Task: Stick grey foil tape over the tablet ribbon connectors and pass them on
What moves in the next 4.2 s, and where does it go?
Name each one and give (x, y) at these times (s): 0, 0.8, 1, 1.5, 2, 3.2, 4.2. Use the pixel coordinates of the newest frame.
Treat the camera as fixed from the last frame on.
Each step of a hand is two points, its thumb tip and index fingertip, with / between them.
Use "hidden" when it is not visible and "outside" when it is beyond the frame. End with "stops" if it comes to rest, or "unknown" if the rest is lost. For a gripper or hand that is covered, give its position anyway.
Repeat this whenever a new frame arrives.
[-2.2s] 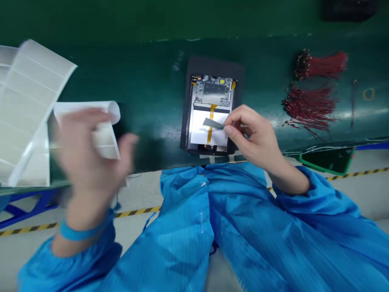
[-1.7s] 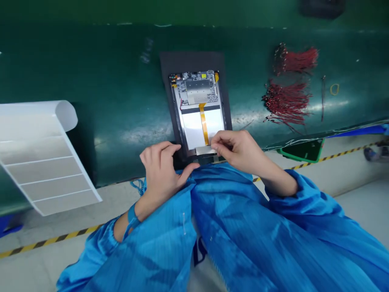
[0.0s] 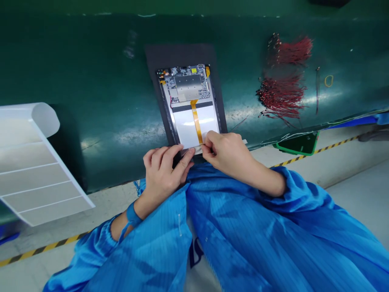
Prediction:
left hand: (190, 162)/(194, 150) (193, 164)/(201, 150) (190, 161)/(200, 148) (187, 159)/(196, 146) (175, 163)/(191, 154) (200, 146)/(196, 148) (177, 158)/(168, 131)
right hand: (205, 145)/(209, 148) (210, 155)/(201, 149) (209, 152)/(202, 145) (210, 150)/(205, 144) (216, 151)/(206, 150) (219, 142)/(217, 147) (233, 137)/(229, 119)

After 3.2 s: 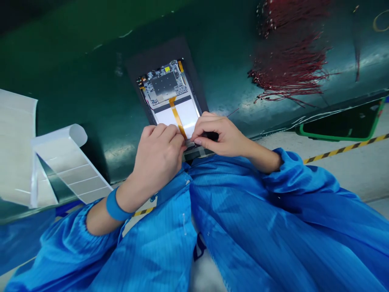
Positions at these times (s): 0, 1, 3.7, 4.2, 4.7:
open tablet on black foam tray: hidden hidden (94, 60) (137, 76) (152, 95)
left hand: (183, 144)/(181, 146) (166, 157)/(152, 134) (86, 69)/(100, 74) (168, 130)/(139, 104) (164, 145)/(149, 119)
right hand: (194, 140)/(195, 144) (211, 133)/(207, 114) (141, 49)/(139, 15) (184, 106)/(171, 83) (256, 99)/(251, 103)

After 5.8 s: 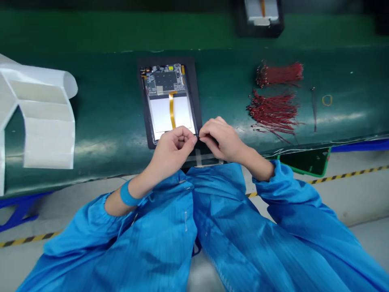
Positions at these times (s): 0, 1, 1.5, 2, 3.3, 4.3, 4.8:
white backing sheet of grey foil strips: (47, 120) (47, 120) (47, 120) (43, 117) (88, 184) (122, 169) (124, 171)
small black component: (198, 137) (185, 138) (188, 138) hidden hidden hidden hidden
grey foil tape strip: hidden hidden hidden hidden (86, 167) (126, 154) (127, 158)
left hand: (198, 139)/(194, 143) (173, 150)/(180, 141) (175, 149)/(185, 141) (78, 104)/(11, 66) (83, 176)/(69, 171) (111, 157)/(108, 156) (111, 157)/(111, 152)
right hand: (201, 137)/(199, 141) (190, 137)/(190, 142) (190, 139)/(192, 142) (193, 143)/(189, 141) (108, 166)/(110, 159) (141, 146)/(130, 145) (140, 144)/(130, 144)

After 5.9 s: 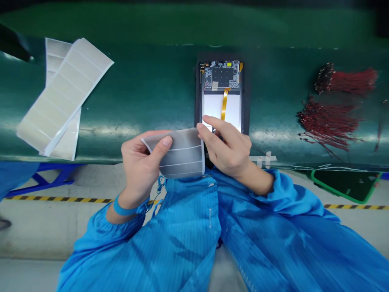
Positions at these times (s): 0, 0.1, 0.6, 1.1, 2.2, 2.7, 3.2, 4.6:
white backing sheet of grey foil strips: (180, 153) (180, 153) (178, 153) (144, 138) (135, 131) stops
grey foil tape strip: (184, 139) (183, 138) (187, 136) (185, 114) (226, 127) (215, 130) (215, 130) (219, 130)
grey foil tape strip: hidden hidden hidden hidden (169, 123) (184, 140) (202, 132) (211, 134)
left hand: (172, 138)/(169, 135) (172, 137)/(170, 135) (167, 131)/(171, 130) (141, 105)/(121, 91) (187, 151)/(170, 127) (206, 148)/(207, 129) (208, 147)/(214, 130) (208, 154)/(214, 132)
right hand: (204, 139)/(192, 129) (203, 141)/(191, 130) (200, 144)/(194, 145) (200, 114)/(203, 122) (234, 123)/(237, 127) (223, 129)/(225, 132) (223, 130)/(225, 132) (230, 144)/(221, 134)

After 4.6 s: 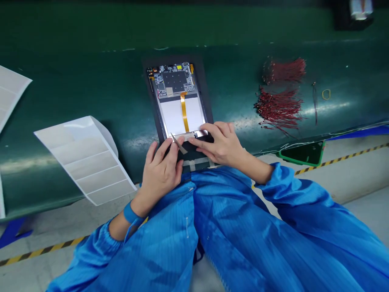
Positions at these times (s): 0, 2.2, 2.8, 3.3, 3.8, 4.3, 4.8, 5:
grey foil tape strip: (178, 144) (187, 56) (230, 108) (211, 124) (198, 159) stops
open tablet on black foam tray: hidden outside (194, 130) (189, 127) (187, 121) stops
right hand: (201, 148)/(189, 140) (202, 55)/(211, 77) (236, 112)/(237, 116) (219, 124)/(223, 132) (204, 157)/(208, 162) (205, 156)/(209, 161) (202, 159)/(209, 163) (203, 158)/(208, 162)

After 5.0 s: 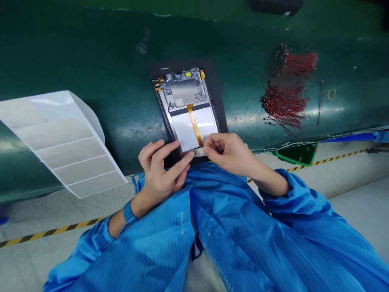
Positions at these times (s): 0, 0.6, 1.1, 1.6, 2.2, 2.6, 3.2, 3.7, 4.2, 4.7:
grey foil tape strip: (198, 152) (198, 152) (197, 152) (196, 152) (198, 151) (196, 142) hidden hidden hidden hidden
left hand: (186, 164)/(193, 155) (185, 164)/(194, 154) (186, 164)/(193, 154) (186, 164)/(192, 154) (190, 167)/(190, 152) (182, 159)/(201, 148) (192, 159)/(215, 149) (209, 145)/(221, 125) (217, 142)/(220, 122) (215, 140)/(223, 122)
right hand: (204, 152)/(209, 156) (206, 150)/(208, 156) (207, 149)/(209, 154) (206, 148)/(208, 152) (212, 157)/(204, 146) (209, 156)/(199, 149) (266, 121)/(264, 125) (267, 109)/(260, 113) (275, 109)/(265, 114) (264, 106)/(260, 111)

